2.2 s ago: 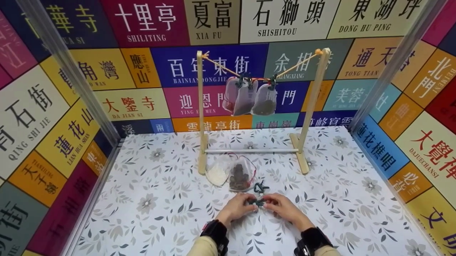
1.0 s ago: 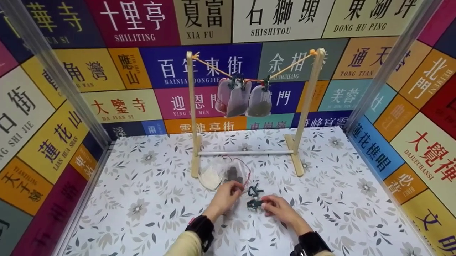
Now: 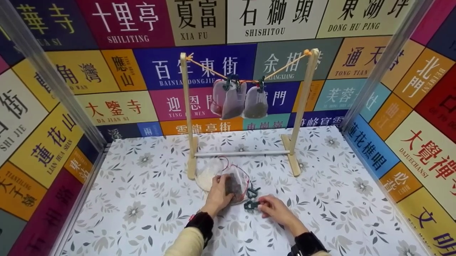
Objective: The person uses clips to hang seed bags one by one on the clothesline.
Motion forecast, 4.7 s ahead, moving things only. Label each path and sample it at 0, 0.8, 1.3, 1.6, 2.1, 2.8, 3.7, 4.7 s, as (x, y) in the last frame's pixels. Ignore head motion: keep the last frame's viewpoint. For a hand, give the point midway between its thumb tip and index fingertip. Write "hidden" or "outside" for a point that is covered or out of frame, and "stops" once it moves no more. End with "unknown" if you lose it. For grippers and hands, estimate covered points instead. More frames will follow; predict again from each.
mesh bag of dark seeds: (234, 183) (231, 186) (235, 173) (240, 159) (266, 137) (275, 105) (273, 103) (268, 105)
dark green clip: (251, 206) (251, 203) (261, 179) (280, 134) (288, 79) (280, 74) (280, 80) (267, 83)
left hand: (235, 182) (233, 171) (238, 155) (245, 142) (267, 117) (274, 86) (271, 86) (252, 167)
right hand: (262, 200) (262, 199) (273, 175) (293, 131) (298, 75) (287, 63) (285, 71) (266, 175)

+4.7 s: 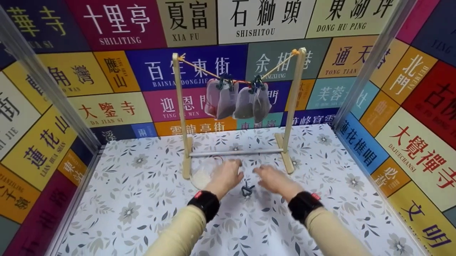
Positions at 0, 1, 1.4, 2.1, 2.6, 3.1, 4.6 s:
dark green clip: (247, 190) (239, 196) stops
left hand: (245, 165) (243, 196) (243, 196) (243, 196) (244, 195) (243, 192) (214, 156)
right hand: (260, 172) (249, 191) stops

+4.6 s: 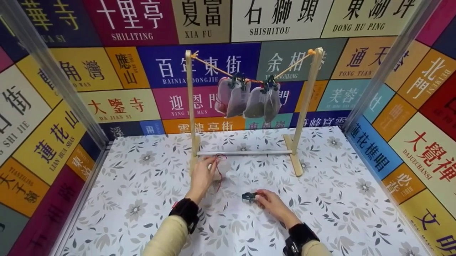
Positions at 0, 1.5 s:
mesh bag of white seeds: (213, 173) (202, 115)
dark green clip: (249, 196) (236, 85)
left hand: (222, 156) (202, 95)
right hand: (260, 192) (247, 87)

